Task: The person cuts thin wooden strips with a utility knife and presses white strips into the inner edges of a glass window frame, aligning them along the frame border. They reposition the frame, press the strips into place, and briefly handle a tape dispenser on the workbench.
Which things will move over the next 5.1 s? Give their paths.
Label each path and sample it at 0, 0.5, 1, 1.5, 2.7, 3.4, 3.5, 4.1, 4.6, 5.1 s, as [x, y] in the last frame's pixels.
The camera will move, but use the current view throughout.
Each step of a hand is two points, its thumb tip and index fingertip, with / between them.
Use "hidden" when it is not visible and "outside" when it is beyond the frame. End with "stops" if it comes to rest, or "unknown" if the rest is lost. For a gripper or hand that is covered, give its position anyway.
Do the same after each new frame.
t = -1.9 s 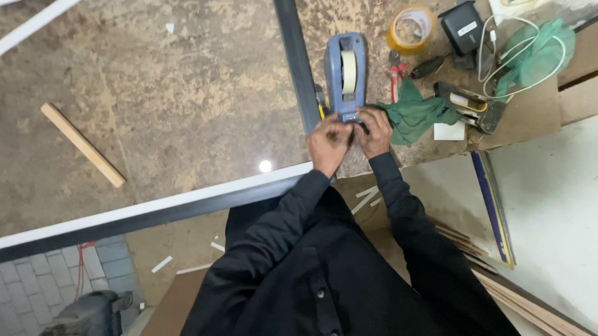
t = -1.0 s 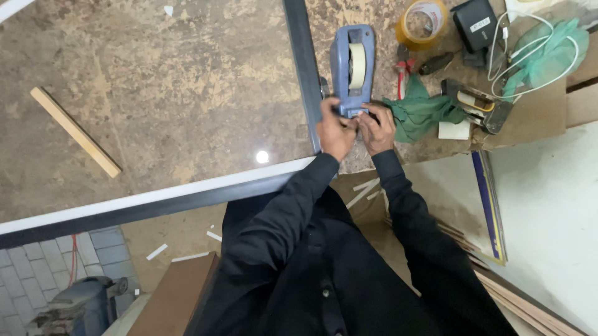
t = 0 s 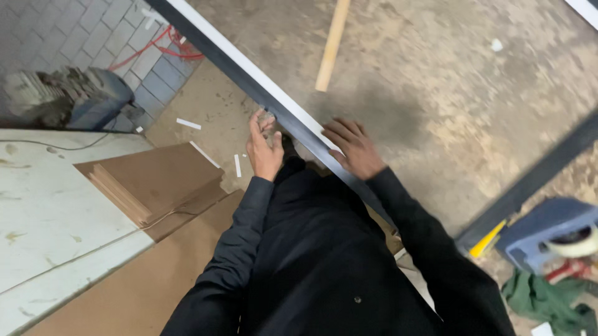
small piece of clear tape: [264, 115] [258, 77] [254, 76] [247, 82] [258, 97] [278, 105] [278, 98] [286, 107] stops
left hand: [278, 133]/[260, 110] [278, 96]/[253, 71] [280, 100]/[249, 73] [269, 96]/[240, 78] [280, 103]/[257, 97] [280, 102]/[248, 92] [279, 99]/[237, 86] [289, 108]/[233, 87] [282, 107]/[235, 85] [287, 111]/[230, 88]
right hand: [332, 152]/[325, 130] [304, 115]/[277, 88] [306, 118]/[280, 94] stops

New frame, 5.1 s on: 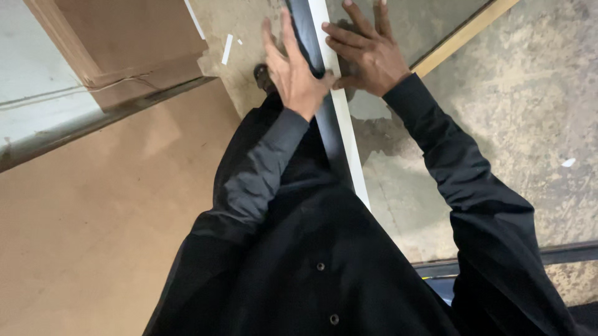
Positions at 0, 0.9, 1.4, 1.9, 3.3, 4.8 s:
small piece of clear tape: [330, 77] [315, 79] [325, 62] [327, 62] [331, 73] [330, 72]
left hand: [330, 76]/[281, 14] [316, 72]/[326, 28] [328, 55]/[333, 0] [326, 55]/outside [322, 76]/[400, 42] [326, 79]/[384, 9]
right hand: [341, 83]/[333, 41] [340, 82]/[327, 37] [342, 85]/[329, 42] [340, 84]/[326, 44] [330, 101]/[327, 59] [331, 98]/[327, 48]

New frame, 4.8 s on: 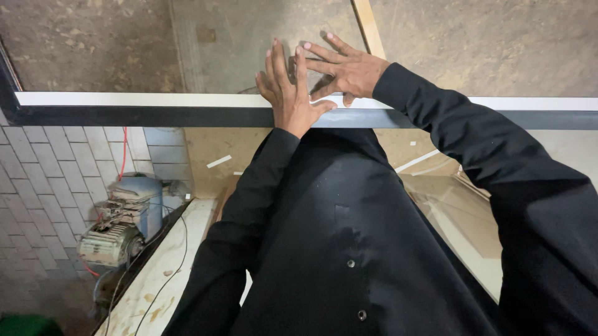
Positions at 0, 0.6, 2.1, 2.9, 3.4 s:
yellow utility knife: hidden hidden outside [346, 55] [220, 88]
short wooden strip: [367, 23] [367, 23] [367, 23] [367, 23] outside
left hand: [336, 106]/[300, 52] [336, 110]/[296, 50] [346, 81]/[322, 38] [340, 66]/[327, 58] [247, 93]/[232, 79]
right hand: [353, 105]/[313, 99] [352, 100]/[311, 100] outside [344, 95]/[347, 82] outside

